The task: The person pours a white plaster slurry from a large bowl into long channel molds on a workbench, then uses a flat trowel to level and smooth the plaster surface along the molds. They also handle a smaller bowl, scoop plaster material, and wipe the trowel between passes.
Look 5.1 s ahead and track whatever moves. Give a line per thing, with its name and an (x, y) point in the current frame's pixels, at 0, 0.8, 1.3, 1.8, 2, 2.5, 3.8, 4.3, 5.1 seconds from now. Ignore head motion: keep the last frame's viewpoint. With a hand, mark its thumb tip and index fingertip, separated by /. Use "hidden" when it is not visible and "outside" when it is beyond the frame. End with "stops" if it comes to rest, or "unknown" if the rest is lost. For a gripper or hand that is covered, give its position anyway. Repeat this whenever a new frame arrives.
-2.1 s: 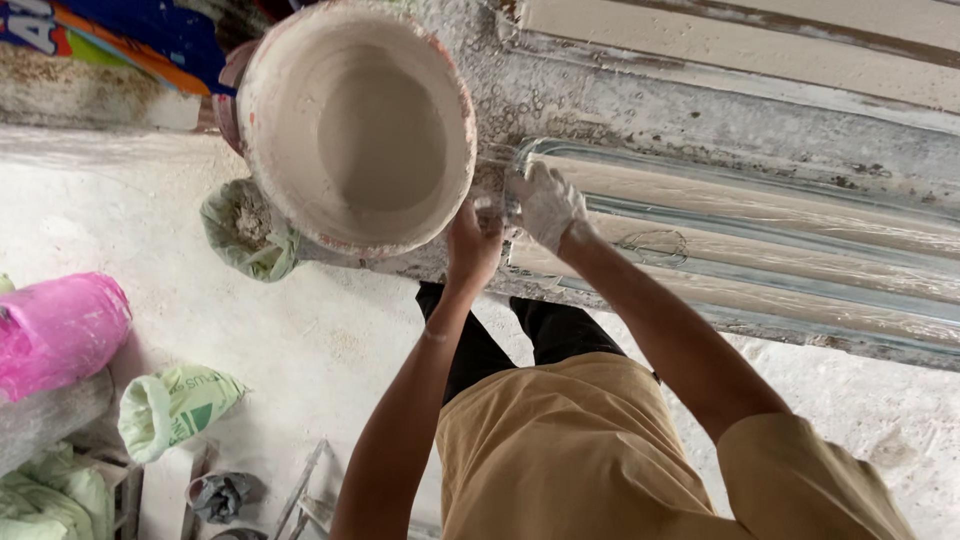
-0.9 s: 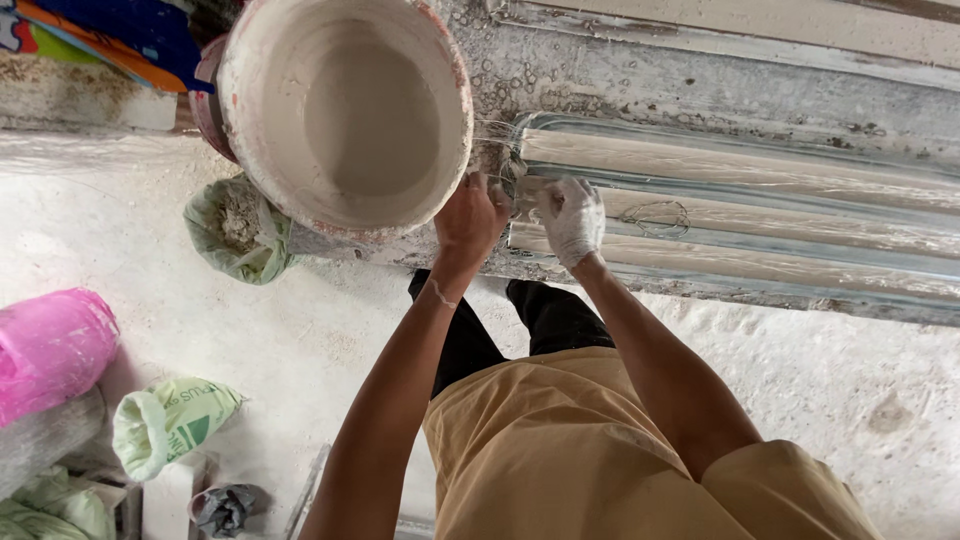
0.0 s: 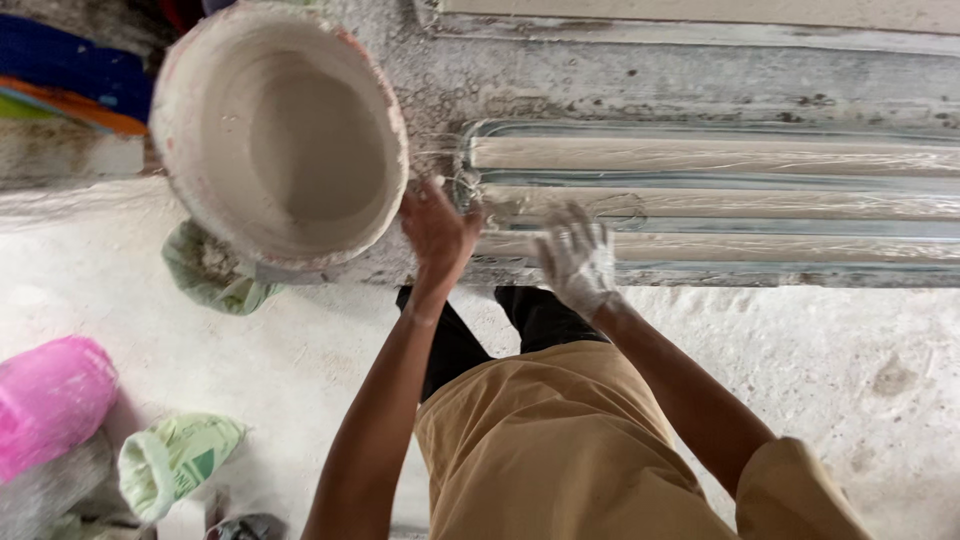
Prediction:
thin wire loop: (612, 210) (548, 257) (512, 284) (444, 245) (435, 257) (461, 237) stops
thin wire loop: (622, 212) (622, 212) (622, 212) (622, 212) (622, 212) (622, 212) (571, 219) (448, 139) (457, 148)
left hand: (487, 205)/(425, 176) (575, 235)/(565, 203) (505, 281)/(503, 279) (437, 237)/(432, 235) (430, 258)/(414, 248) (457, 230)/(430, 217) (566, 234)/(548, 193) (458, 145)/(459, 145) (458, 154)/(436, 144)
right hand: (536, 228)/(541, 204) (701, 184)/(706, 213) (529, 278)/(520, 275) (479, 255)/(470, 224) (452, 247)/(456, 243) (486, 221)/(496, 216) (587, 220)/(591, 213) (473, 151)/(478, 131) (483, 136)/(503, 142)

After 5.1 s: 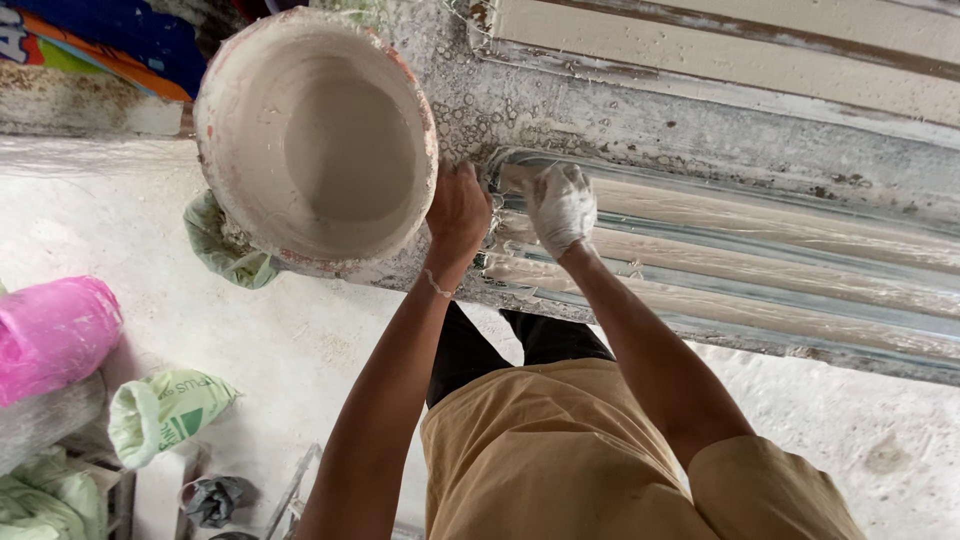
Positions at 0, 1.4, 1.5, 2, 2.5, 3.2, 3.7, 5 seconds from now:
dark rectangular flat trowel: hidden hidden hidden hidden outside outside (705, 281) (441, 367)
thin wire loop: (489, 177) (489, 178) (473, 152) stops
left hand: (489, 179)/(469, 165) (482, 185)/(459, 151) (480, 196)/(459, 166) (518, 279)/(508, 247) (553, 264)/(545, 232) (807, 309)/(803, 276) (688, 330)/(690, 288) (440, 396)/(439, 371)
right hand: (516, 167)/(535, 176) (499, 240)/(505, 190) (503, 230)/(502, 188) (610, 265)/(620, 246) (953, 51)/outside outside (778, 262)/(745, 264) (464, 277)/(468, 288)

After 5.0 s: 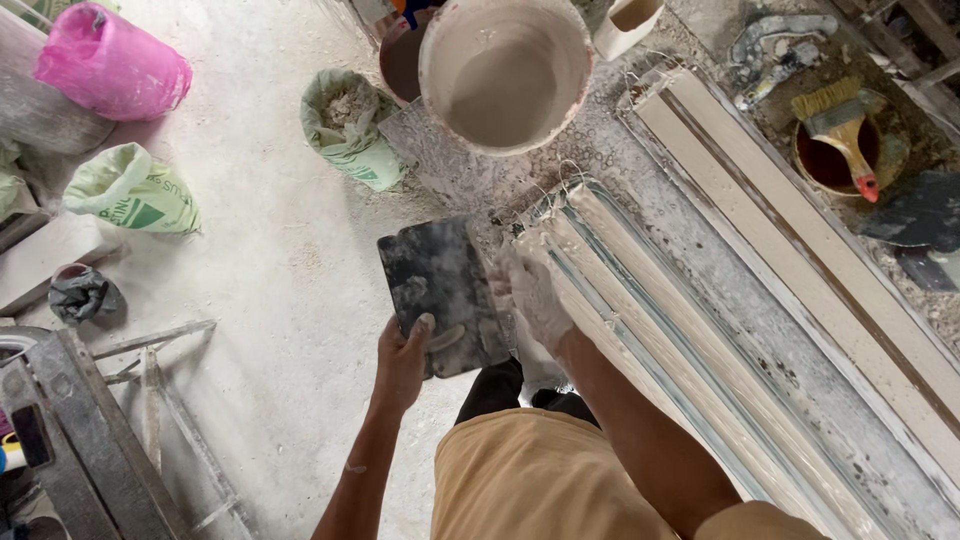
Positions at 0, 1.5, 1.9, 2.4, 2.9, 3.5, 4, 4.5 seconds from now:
dark rectangular flat trowel: (442, 297) (428, 212) (419, 240) (468, 274) (380, 312) (593, 250) (585, 220) (580, 222)
left hand: (427, 314)/(435, 302) (418, 248)/(411, 241) (396, 248)/(404, 249) (440, 290)/(451, 283) (360, 332)/(371, 326) (600, 293)/(611, 248) (614, 268)/(593, 224) (614, 264)/(597, 232)
right hand: (505, 255)/(496, 269) (612, 336)/(606, 341) (617, 315)/(610, 319) (511, 241)/(520, 240) (426, 291)/(438, 274) (643, 272)/(620, 230) (631, 236)/(601, 216) (612, 258)/(593, 212)

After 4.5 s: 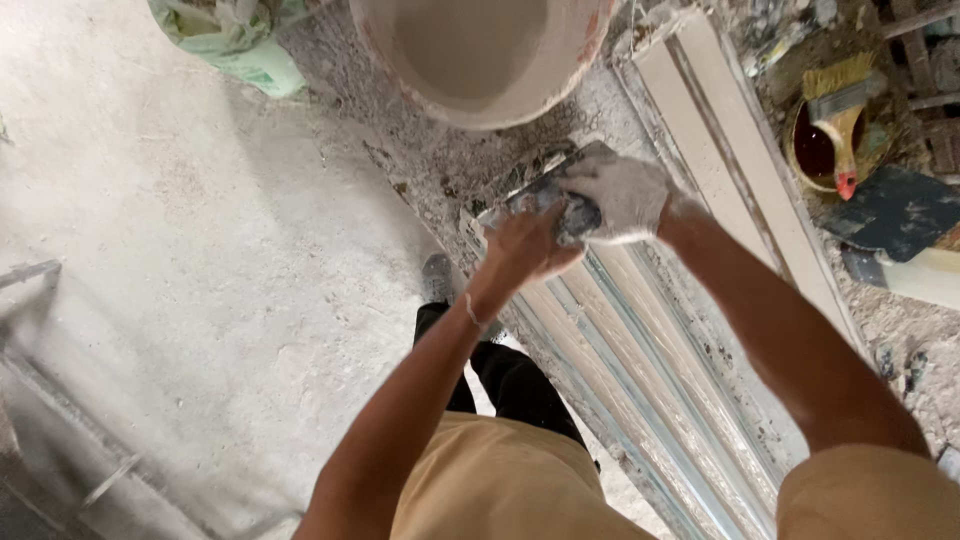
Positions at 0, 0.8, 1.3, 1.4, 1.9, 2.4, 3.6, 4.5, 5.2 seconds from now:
dark rectangular flat trowel: (549, 198) (670, 380) (767, 513) (783, 535) outside outside outside outside outside
left hand: (582, 249)/(562, 203) (692, 413)/(665, 377) outside/(754, 502) outside/(767, 520) outside outside outside outside outside
right hand: (578, 237)/(559, 179) (696, 411)/(691, 391) outside/(785, 531) outside outside outside outside outside outside

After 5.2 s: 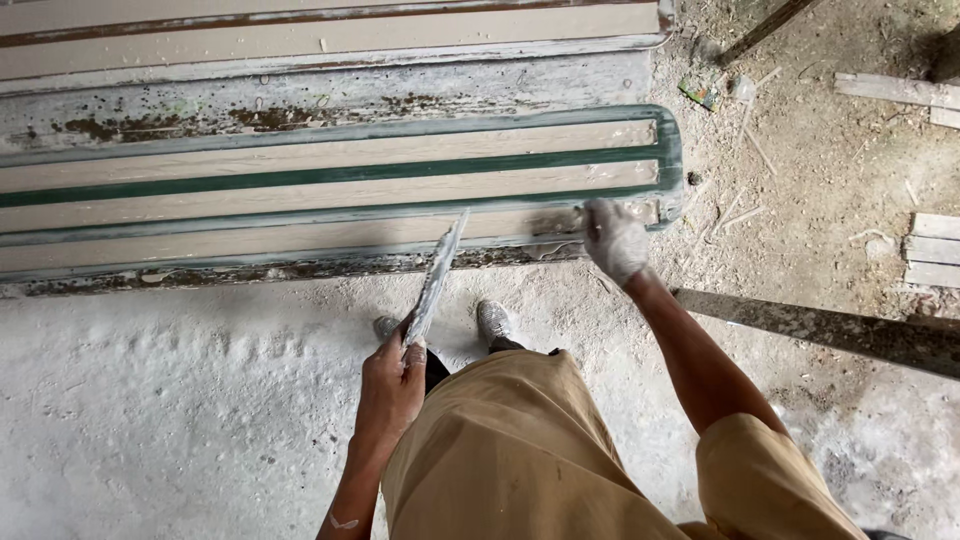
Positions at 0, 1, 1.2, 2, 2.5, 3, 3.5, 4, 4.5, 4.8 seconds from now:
dark rectangular flat trowel: (435, 280) (203, 281) (85, 324) outside outside outside outside outside outside (148, 205)
left hand: (416, 342)/(413, 316) (203, 339)/(204, 324) (94, 375)/(90, 357) outside outside outside outside outside outside/(42, 226) (153, 211)/(183, 204)
right hand: (588, 212)/(589, 211) (367, 164)/(376, 141) (132, 190)/(133, 169) outside outside outside outside outside outside (166, 219)/(169, 204)

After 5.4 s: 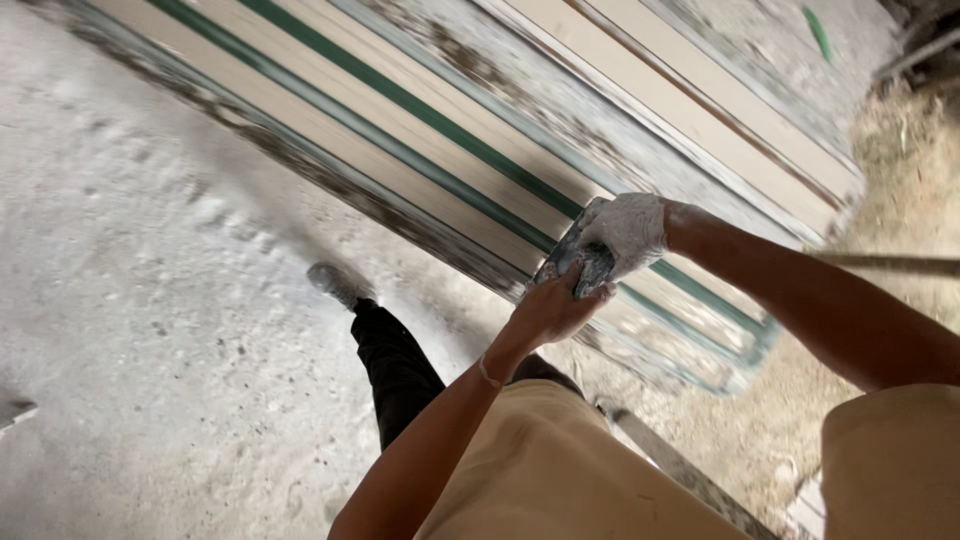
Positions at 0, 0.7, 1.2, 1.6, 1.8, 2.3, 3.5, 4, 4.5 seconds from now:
dark rectangular flat trowel: (582, 252) (758, 442) (610, 357) (615, 372) (584, 321) (616, 285) (279, 200) outside outside
left hand: (606, 291)/(576, 265) (742, 470)/(735, 445) (570, 383)/(601, 359) (593, 387)/(607, 372) (578, 356)/(574, 336) (636, 321)/(623, 282) (253, 278)/(276, 248) outside outside
right hand: (609, 288)/(591, 256) (777, 458)/(770, 455) (590, 399)/(614, 363) (642, 399)/(632, 370) (605, 337)/(598, 326) (641, 300)/(640, 290) (346, 86)/(247, 20) outside outside

